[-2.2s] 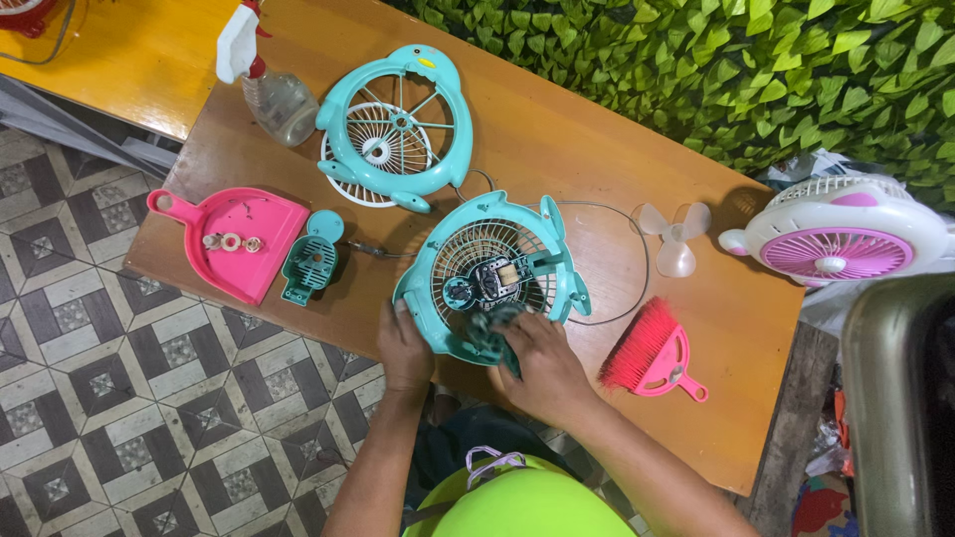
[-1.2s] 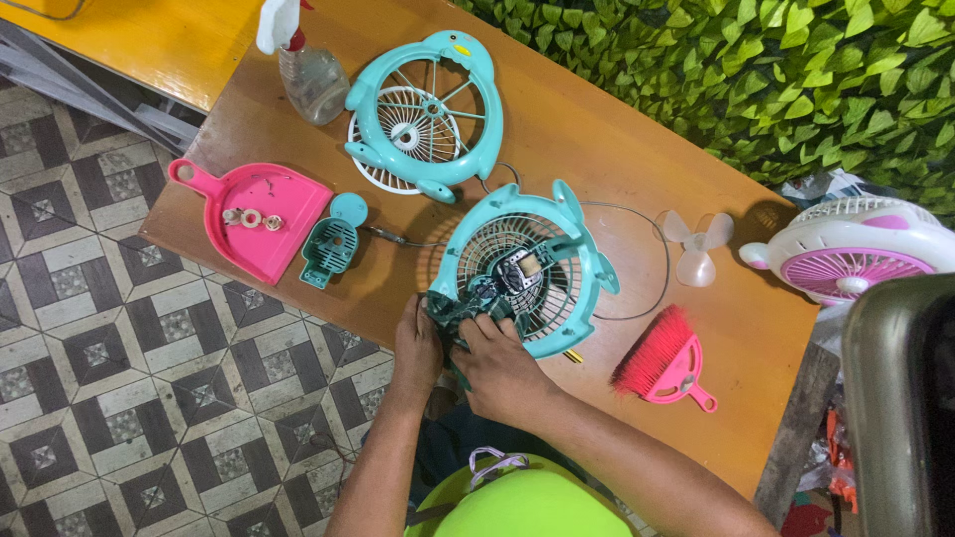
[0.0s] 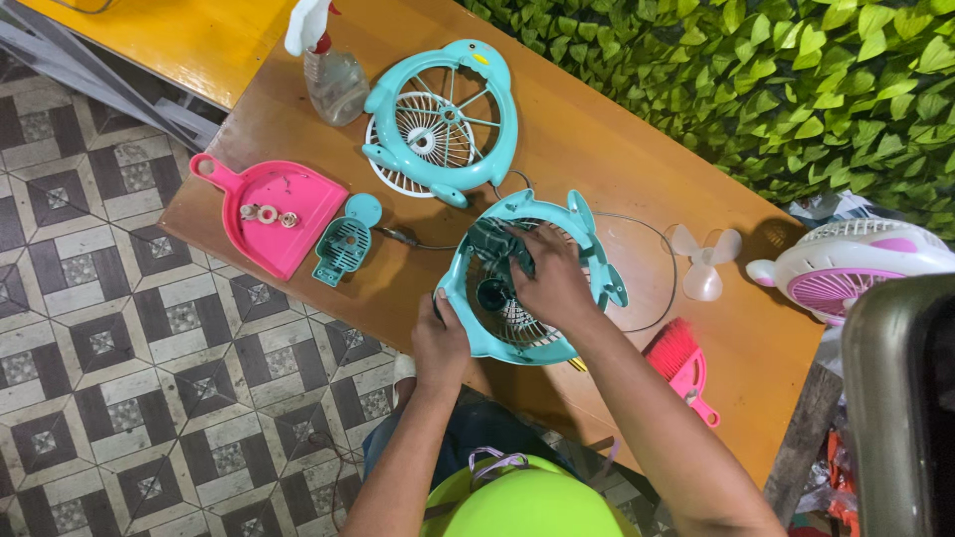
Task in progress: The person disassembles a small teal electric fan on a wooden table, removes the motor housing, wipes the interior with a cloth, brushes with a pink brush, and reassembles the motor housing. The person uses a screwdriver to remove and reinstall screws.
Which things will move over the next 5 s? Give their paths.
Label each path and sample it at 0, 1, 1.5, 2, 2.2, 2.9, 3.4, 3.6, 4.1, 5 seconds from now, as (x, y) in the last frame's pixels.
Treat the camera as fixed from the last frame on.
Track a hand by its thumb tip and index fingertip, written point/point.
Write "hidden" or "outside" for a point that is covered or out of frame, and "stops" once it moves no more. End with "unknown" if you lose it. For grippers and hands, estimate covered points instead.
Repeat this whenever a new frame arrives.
dark green striped cloth: (500, 243) (678, 302) stops
pink hand brush: (679, 365) (679, 365) (684, 370) (697, 364) (757, 328) (643, 239) (602, 236) (599, 228) (603, 232) (555, 353)
left hand: (443, 292)/(446, 303) (436, 292)/(450, 299) (443, 298)/(440, 289) (455, 291)/(443, 286) (452, 293)/(444, 287) (456, 297)/(445, 286) (455, 293)/(446, 285) (455, 293)/(443, 285) (428, 289)/(446, 296) (424, 289)/(447, 299)
right hand: (509, 264)/(504, 226) (696, 385)/(721, 362) (677, 416)/(693, 415) (723, 388)/(717, 376) (778, 367)/(774, 345) (654, 222)/(654, 218) (608, 213)/(606, 201) (606, 208)/(599, 194) (606, 196)/(608, 198) (532, 302)/(540, 307)

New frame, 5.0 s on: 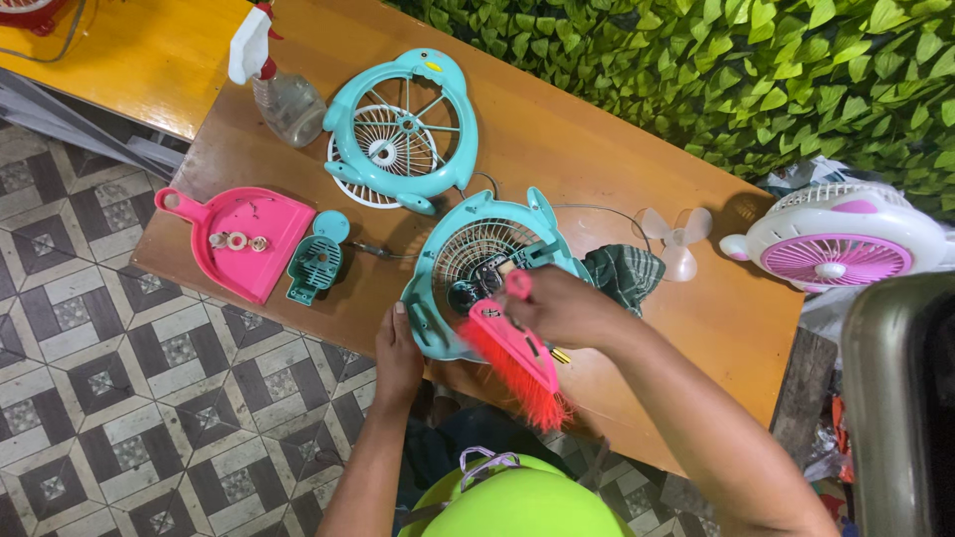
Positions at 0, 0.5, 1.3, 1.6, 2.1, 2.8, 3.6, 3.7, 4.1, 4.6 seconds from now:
pink hand brush: (515, 355) (540, 358) (598, 309) (600, 290) (493, 349) (633, 294) (665, 331) stops
left hand: (398, 302)/(423, 310) (407, 303)/(419, 304) (406, 304)/(417, 304) (405, 305)/(417, 306) (404, 306)/(419, 311) (394, 302)/(404, 305) (403, 292)/(406, 284) (396, 293)/(403, 286) (351, 278)/(311, 258) (336, 274)/(293, 248)
right hand: (501, 306)/(511, 309) (551, 356)/(550, 331) (621, 342)/(595, 316) (608, 310)/(598, 296) (534, 354)/(509, 343) (668, 297)/(668, 280) (699, 345)/(694, 343) (695, 344)/(684, 355) (681, 349)/(665, 376) (692, 364)/(671, 381)

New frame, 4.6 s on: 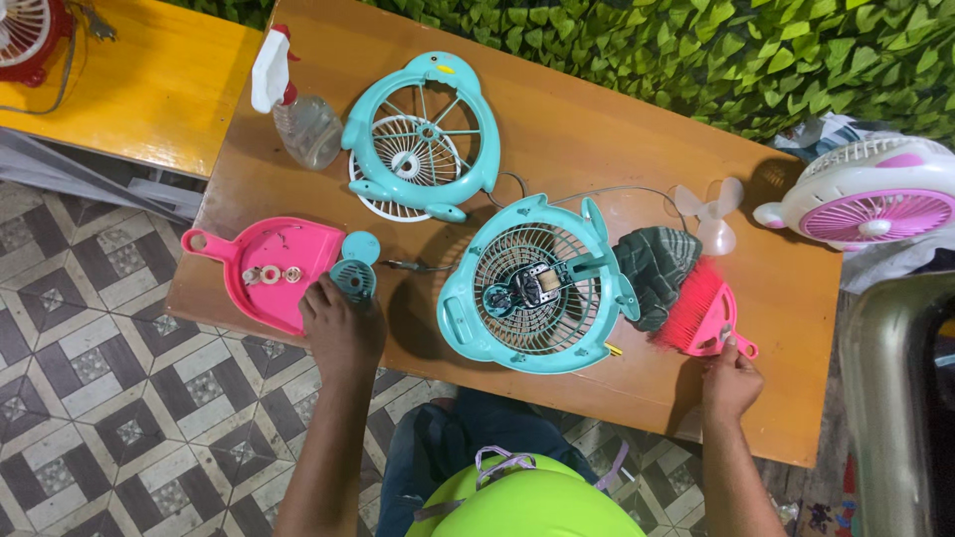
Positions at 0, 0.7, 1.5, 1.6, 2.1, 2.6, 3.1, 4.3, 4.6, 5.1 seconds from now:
teal vented motor cover: (354, 273) (484, 273) (564, 276) (564, 274) (546, 271) (536, 284) (535, 285) (536, 285) (538, 281) (551, 277)
left hand: (372, 295)/(326, 275) (502, 308)/(452, 268) (504, 286)/(489, 266) (497, 288)/(486, 269) (501, 299)/(487, 259) (496, 317)/(490, 276) (495, 321)/(498, 275) (494, 313)/(497, 288) (504, 313)/(501, 275) (506, 278)/(505, 262)
right hand: (733, 337)/(714, 356) (573, 302)/(536, 299) (590, 266)/(565, 276) (591, 259)/(567, 270) (562, 300)/(546, 247) (556, 314)/(535, 256) (553, 316)/(532, 262) (562, 312)/(540, 258) (564, 310)/(541, 255) (580, 307)/(568, 249)

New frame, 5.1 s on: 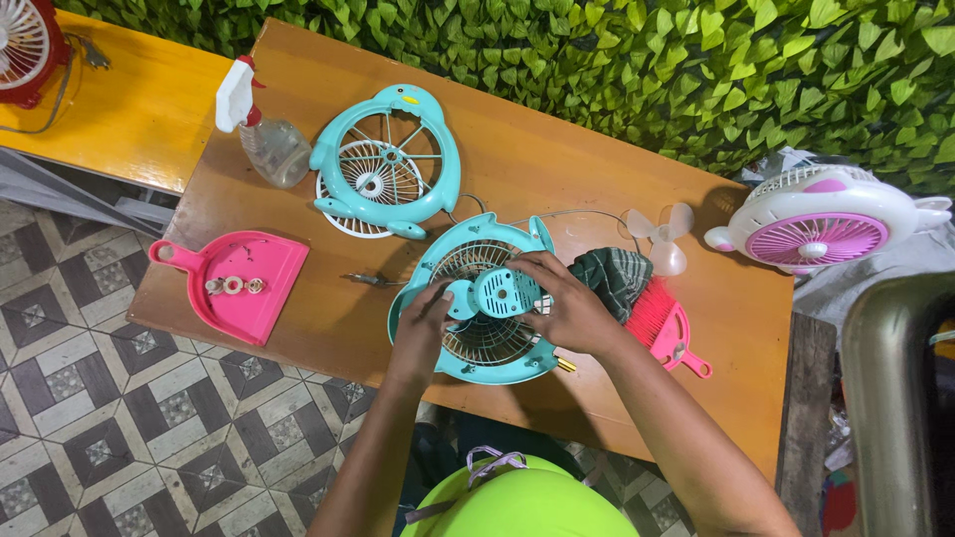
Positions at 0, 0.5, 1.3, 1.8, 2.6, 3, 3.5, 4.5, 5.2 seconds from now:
teal vented motor cover: (497, 294) (496, 297) (464, 305) (462, 305) (461, 309) (461, 310) (458, 311) (458, 310) (494, 302)
left hand: (452, 294)/(455, 280) (454, 296)/(462, 295) (459, 306)/(470, 302) (458, 303)/(472, 298) (457, 308)/(467, 300) (458, 310)/(466, 299) (463, 308)/(473, 303) (455, 308)/(468, 306) (453, 307)/(462, 300)
right hand: (519, 322)/(506, 266) (519, 327)/(507, 268) (475, 306)/(473, 294) (475, 301)/(477, 291) (472, 309)/(479, 295) (479, 322)/(483, 299) (474, 321)/(475, 296) (474, 312)/(478, 296) (536, 274)/(533, 271)

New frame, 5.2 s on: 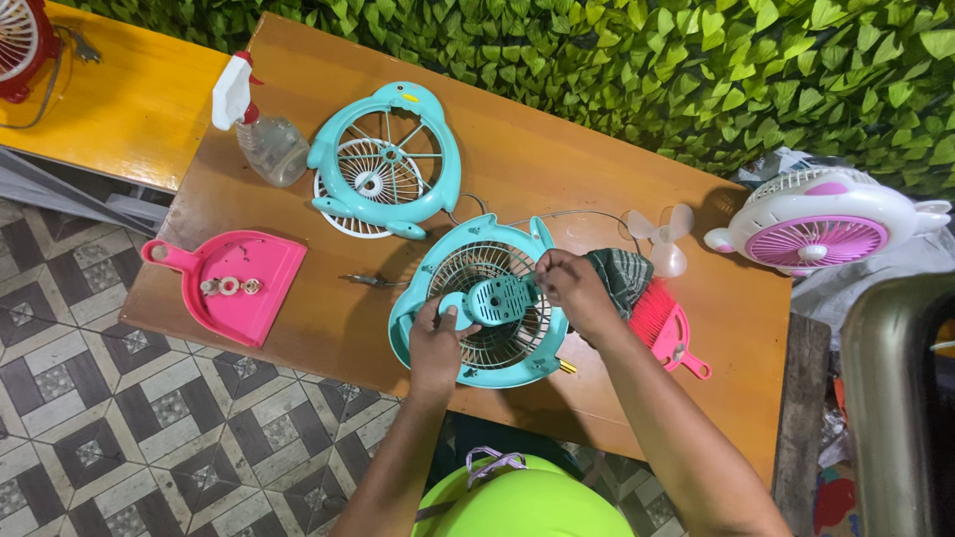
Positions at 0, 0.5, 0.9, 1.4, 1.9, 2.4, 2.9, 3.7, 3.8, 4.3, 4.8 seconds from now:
left hand: (451, 308)/(459, 300) (445, 307)/(457, 310) (447, 307)/(458, 312) (455, 334)/(456, 313) (452, 328)/(444, 314) (454, 329)/(443, 324) (449, 318)/(442, 310) (270, 278)/(250, 289) (257, 277)/(235, 286) (245, 269)/(232, 273) (361, 304)/(359, 298)
right hand: (535, 275)/(532, 271) (511, 331)/(523, 274) (513, 332)/(529, 271) (513, 336)/(531, 277) (508, 339)/(529, 280) (503, 339)/(527, 282) (502, 338)/(527, 285) (497, 338)/(529, 286) (495, 339)/(529, 287) (485, 339)/(522, 290) (489, 340)/(519, 286)

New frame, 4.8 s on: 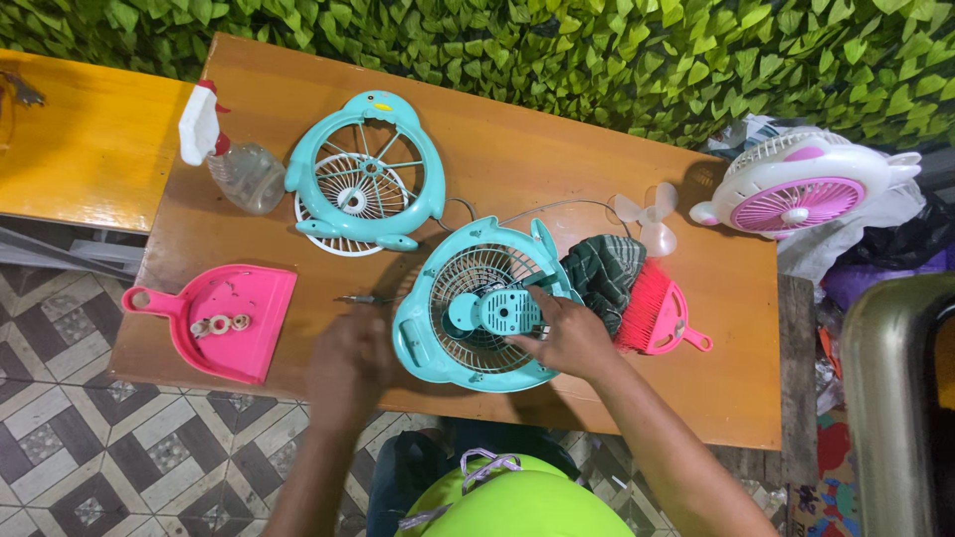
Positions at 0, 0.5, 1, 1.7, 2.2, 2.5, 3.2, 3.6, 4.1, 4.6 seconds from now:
left hand: (378, 325)/(375, 319) (489, 346)/(478, 295) (504, 331)/(485, 284) (503, 330)/(483, 276) (493, 312)/(500, 296) (481, 310)/(506, 307) (479, 317)/(503, 320) (483, 320)/(509, 326) (482, 314)/(506, 315) (480, 310)/(501, 302)
right hand: (510, 343)/(533, 286) (521, 340)/(525, 277) (523, 331)/(523, 269) (538, 283)/(539, 272) (526, 312)/(522, 311) (524, 316)/(530, 313) (530, 328)/(530, 321) (524, 329)/(529, 320) (507, 320)/(505, 311) (507, 320)/(515, 317)

